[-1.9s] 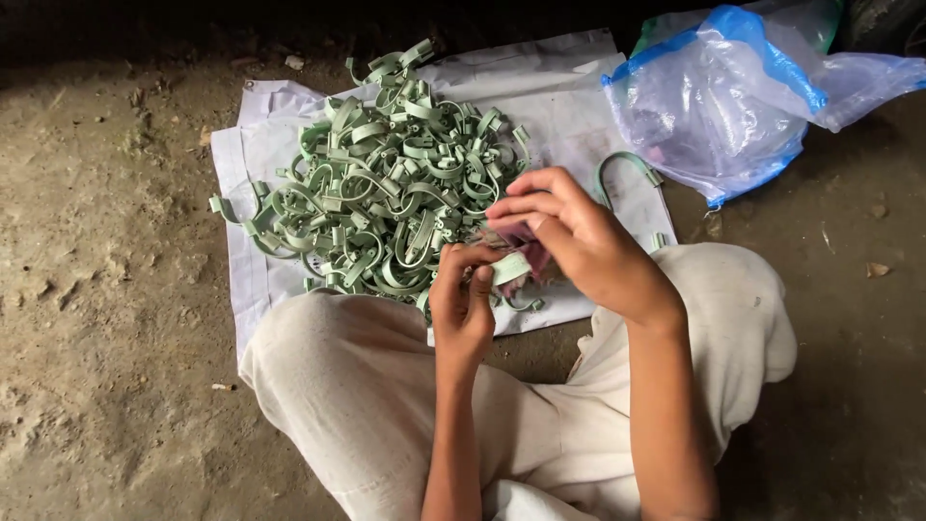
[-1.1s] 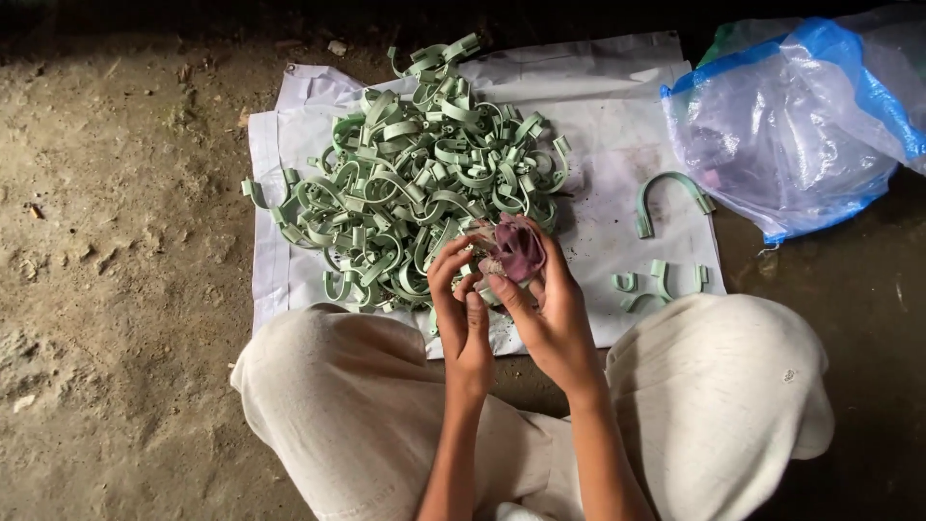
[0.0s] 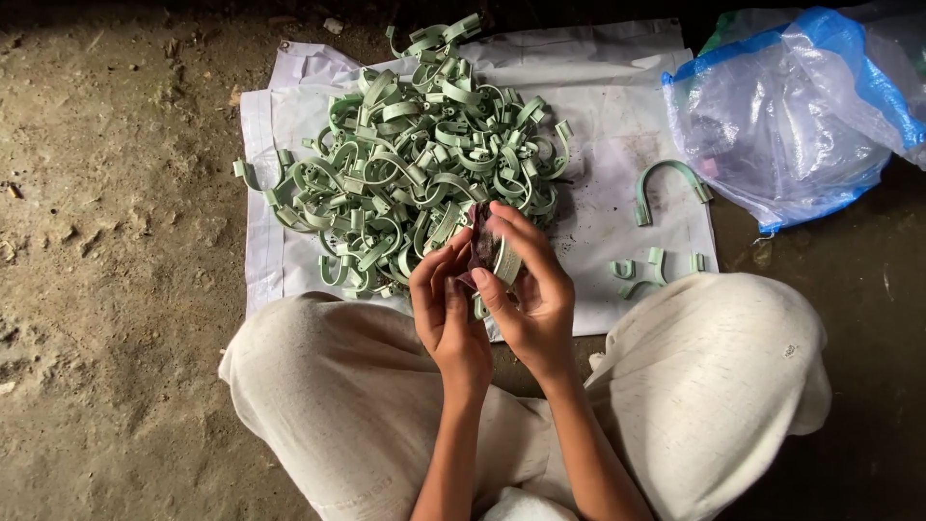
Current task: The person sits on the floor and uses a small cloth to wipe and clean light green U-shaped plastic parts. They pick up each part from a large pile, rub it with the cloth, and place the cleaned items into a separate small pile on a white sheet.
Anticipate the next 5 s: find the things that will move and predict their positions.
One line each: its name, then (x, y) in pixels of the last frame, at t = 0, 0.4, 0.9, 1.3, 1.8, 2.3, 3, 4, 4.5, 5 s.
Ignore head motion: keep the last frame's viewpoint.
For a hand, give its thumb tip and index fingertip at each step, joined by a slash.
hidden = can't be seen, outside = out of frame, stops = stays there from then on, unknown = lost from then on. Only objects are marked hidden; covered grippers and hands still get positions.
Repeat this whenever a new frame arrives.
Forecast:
small maroon and grey cloth: (479, 246) (480, 265) (453, 283) (454, 297) (482, 319) (502, 362) (504, 325) (525, 323) (544, 326) (518, 326)
light green U-shaped plastic clamp: (505, 265) (500, 293) (492, 310) (484, 292) (493, 301) (520, 336) (525, 301) (532, 297) (568, 289) (545, 292)
left hand: (472, 270)/(470, 240) (463, 279)/(464, 258) (463, 294)/(439, 252) (435, 288)/(434, 246) (426, 304)/(466, 266) (477, 298)/(484, 364) (457, 275)/(493, 322) (504, 278)/(520, 328) (522, 286)/(534, 324) (485, 287)/(499, 274)
right hand: (476, 271)/(489, 215) (464, 319)/(524, 214) (458, 332)/(485, 232) (505, 296)/(490, 275) (516, 316)/(502, 301) (539, 346)/(518, 331) (552, 290)/(536, 278) (536, 279)/(523, 290) (612, 256)/(590, 262) (598, 252)/(574, 258)

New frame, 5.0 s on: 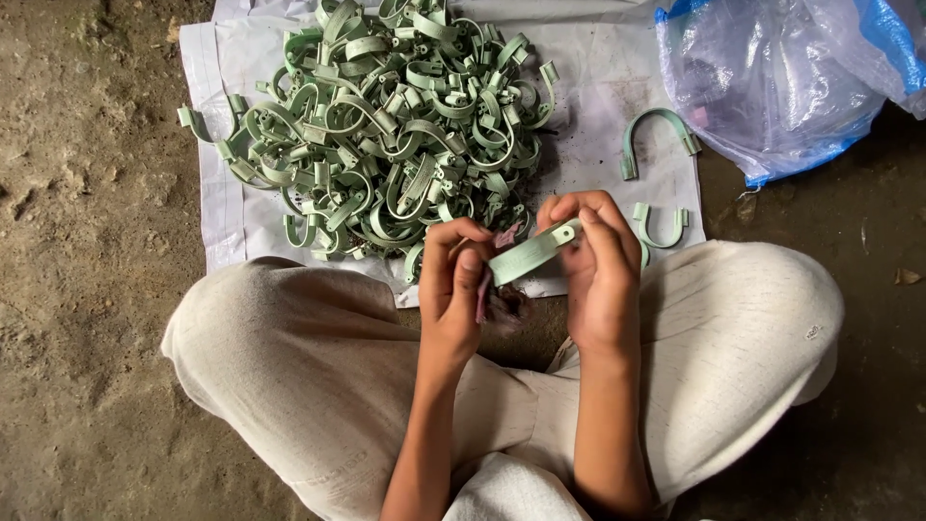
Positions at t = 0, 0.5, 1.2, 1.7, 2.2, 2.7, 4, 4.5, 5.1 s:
small maroon and grey cloth: (499, 294) (496, 294) (531, 317) (505, 322) (448, 283) (457, 277) (535, 320) (540, 323) (556, 334)
light green U-shaped plastic clamp: (530, 255) (511, 251) (543, 261) (523, 275) (678, 282) (567, 249) (553, 260) (550, 274) (567, 273)
left hand: (462, 250)/(477, 235) (448, 242)/(474, 230) (493, 277)/(500, 245) (461, 272)/(490, 237) (431, 231)/(458, 214) (422, 232)/(449, 213) (526, 311)/(554, 263) (525, 316)/(556, 301) (546, 302)/(580, 302)
right hand: (591, 208)/(563, 215) (521, 252)/(506, 227) (592, 238)/(556, 220) (553, 279)/(529, 248) (665, 231)/(625, 227) (634, 214)/(606, 196) (593, 226)/(555, 216) (595, 252)/(549, 235) (611, 246)/(568, 233)

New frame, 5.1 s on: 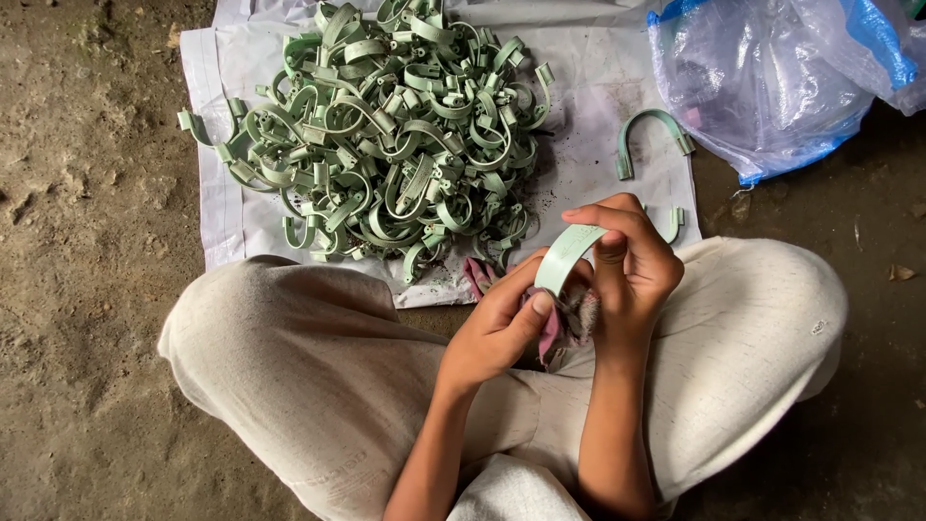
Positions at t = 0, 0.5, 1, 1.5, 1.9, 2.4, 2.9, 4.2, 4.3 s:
small maroon and grey cloth: (557, 316) (558, 307) (555, 303) (500, 290) (471, 251) (471, 239) (511, 268) (498, 290) (489, 290)
light green U-shaped plastic clamp: (567, 255) (564, 247) (555, 244) (585, 266) (547, 199) (547, 189) (567, 212) (555, 204) (549, 205)
left hand: (547, 284)/(581, 284) (540, 277)/(568, 294) (527, 280)/(562, 286) (468, 266)/(530, 249) (445, 236)/(455, 207) (486, 231)/(470, 216) (517, 258)/(524, 253) (529, 265)/(509, 310) (515, 262)/(499, 309)
right hand: (610, 223)/(567, 216) (607, 210)/(566, 211) (596, 202)/(556, 208) (620, 201)/(576, 209) (610, 196)/(586, 174) (611, 205)/(597, 175) (619, 216)/(595, 186) (613, 199)/(582, 182) (610, 201)/(580, 183)

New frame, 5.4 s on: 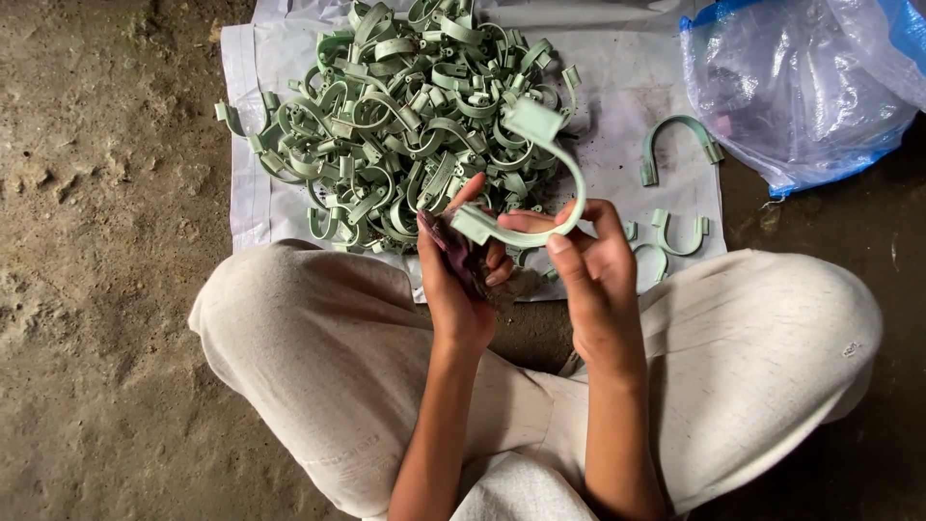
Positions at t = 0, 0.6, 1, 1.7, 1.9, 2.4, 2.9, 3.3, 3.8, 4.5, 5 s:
small maroon and grey cloth: (460, 256) (474, 259) (485, 260) (482, 244) (510, 251) (503, 257) (514, 262) (523, 261) (595, 239) (549, 227) (549, 223)
light green U-shaped plastic clamp: (557, 210) (546, 221) (561, 232) (559, 261) (586, 257) (569, 280) (593, 273) (599, 270) (712, 249) (636, 199) (608, 249)
left hand: (418, 216)/(475, 178) (456, 223)/(458, 176) (473, 220)/(487, 210) (474, 235)/(496, 237) (523, 253)/(538, 240) (503, 254)/(528, 248) (527, 257)/(550, 250) (539, 262)/(548, 247) (594, 217)/(601, 236) (551, 202)/(540, 196) (539, 190)/(553, 200)
right hand: (544, 238)/(551, 225) (521, 249)/(535, 242) (543, 258)/(556, 246) (622, 239)/(585, 226) (660, 248)/(639, 256) (605, 319)/(595, 309) (654, 307)/(642, 302) (657, 300)/(638, 300) (793, 257)/(766, 245) (636, 205)/(637, 200) (588, 253)/(589, 258)

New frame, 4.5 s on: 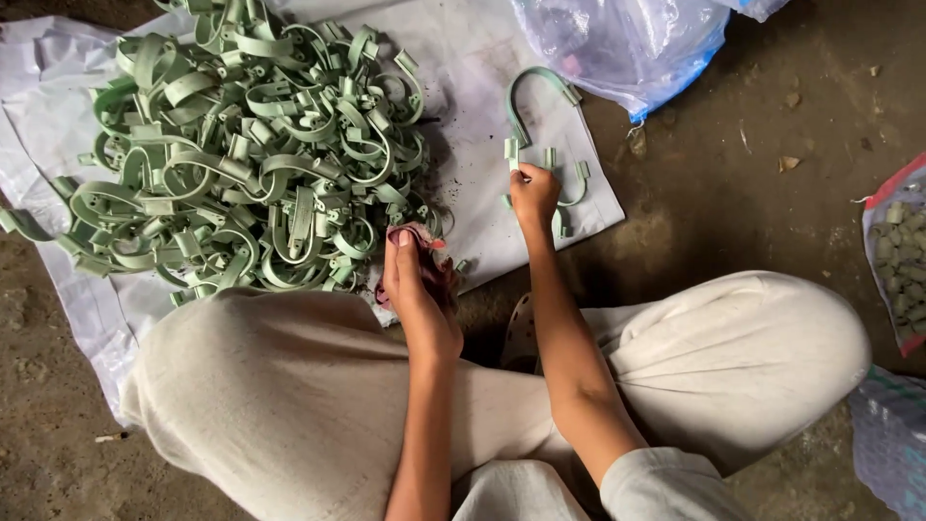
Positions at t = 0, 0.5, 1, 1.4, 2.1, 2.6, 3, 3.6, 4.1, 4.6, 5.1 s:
small maroon and grey cloth: (427, 258) (413, 281) (284, 350) (277, 375) (326, 370) (401, 305) (449, 262) (460, 262) (438, 271) (362, 322) (347, 357)
light green U-shaped plastic clamp: (515, 166) (505, 226) (511, 236) (511, 236) (496, 222) (518, 230) (546, 165) (573, 193) (576, 176) (559, 197) (559, 197)
light green U-shaped plastic clamp: hidden hidden hidden hidden hidden (459, 241) (459, 241) (459, 241) (459, 241) (472, 243) (412, 157)
left hand: (416, 237)/(407, 223) (387, 252)/(409, 253) (241, 346)/(283, 339) (228, 373)/(267, 361) (277, 354)/(312, 357) (370, 288)/(394, 292) (427, 245)/(443, 254) (441, 249)/(452, 256) (412, 258)/(427, 253) (328, 305)/(356, 309) (305, 326)/(347, 338)
right hand: (516, 174)/(516, 169) (487, 238)/(490, 243) (460, 277)/(454, 256) (461, 270)/(457, 269) (484, 235)/(492, 229) (501, 261)/(510, 255) (554, 187)/(548, 177) (580, 215)/(574, 210) (562, 189)/(571, 173) (492, 225)/(490, 232) (430, 133)/(417, 110)

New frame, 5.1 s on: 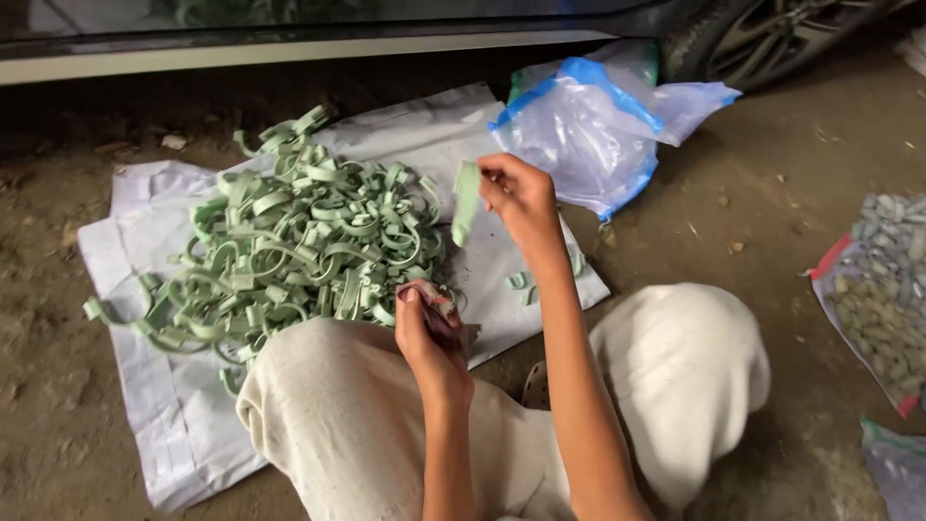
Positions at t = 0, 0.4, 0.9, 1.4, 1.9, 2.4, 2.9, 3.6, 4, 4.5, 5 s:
small maroon and grey cloth: (434, 311) (388, 329) (378, 337) (378, 322) (381, 296) (383, 312) (355, 318) (367, 325) (382, 312) (397, 305) (408, 296)
light green U-shaped plastic clamp: (466, 200) (514, 321) (486, 341) (464, 295) (387, 322) (380, 331) (402, 283) (468, 317) (446, 331) (425, 318) (425, 292)
left hand: (410, 288)/(434, 299) (363, 320)/(380, 320) (356, 329)/(373, 329) (349, 318)/(369, 300) (354, 319)/(377, 299) (345, 319)/(360, 294) (323, 343)/(339, 315) (339, 359)/(360, 336) (364, 341)/(376, 309) (386, 322)/(403, 294) (400, 304)/(405, 273)
right hand: (480, 181)/(472, 169) (505, 335)/(495, 339) (462, 354)/(467, 358) (430, 291)/(421, 290) (399, 293)/(402, 289) (397, 298)/(405, 283) (418, 272)/(433, 272) (439, 286)/(450, 286) (424, 289)/(429, 290) (426, 265)/(428, 273) (445, 251)/(448, 260)

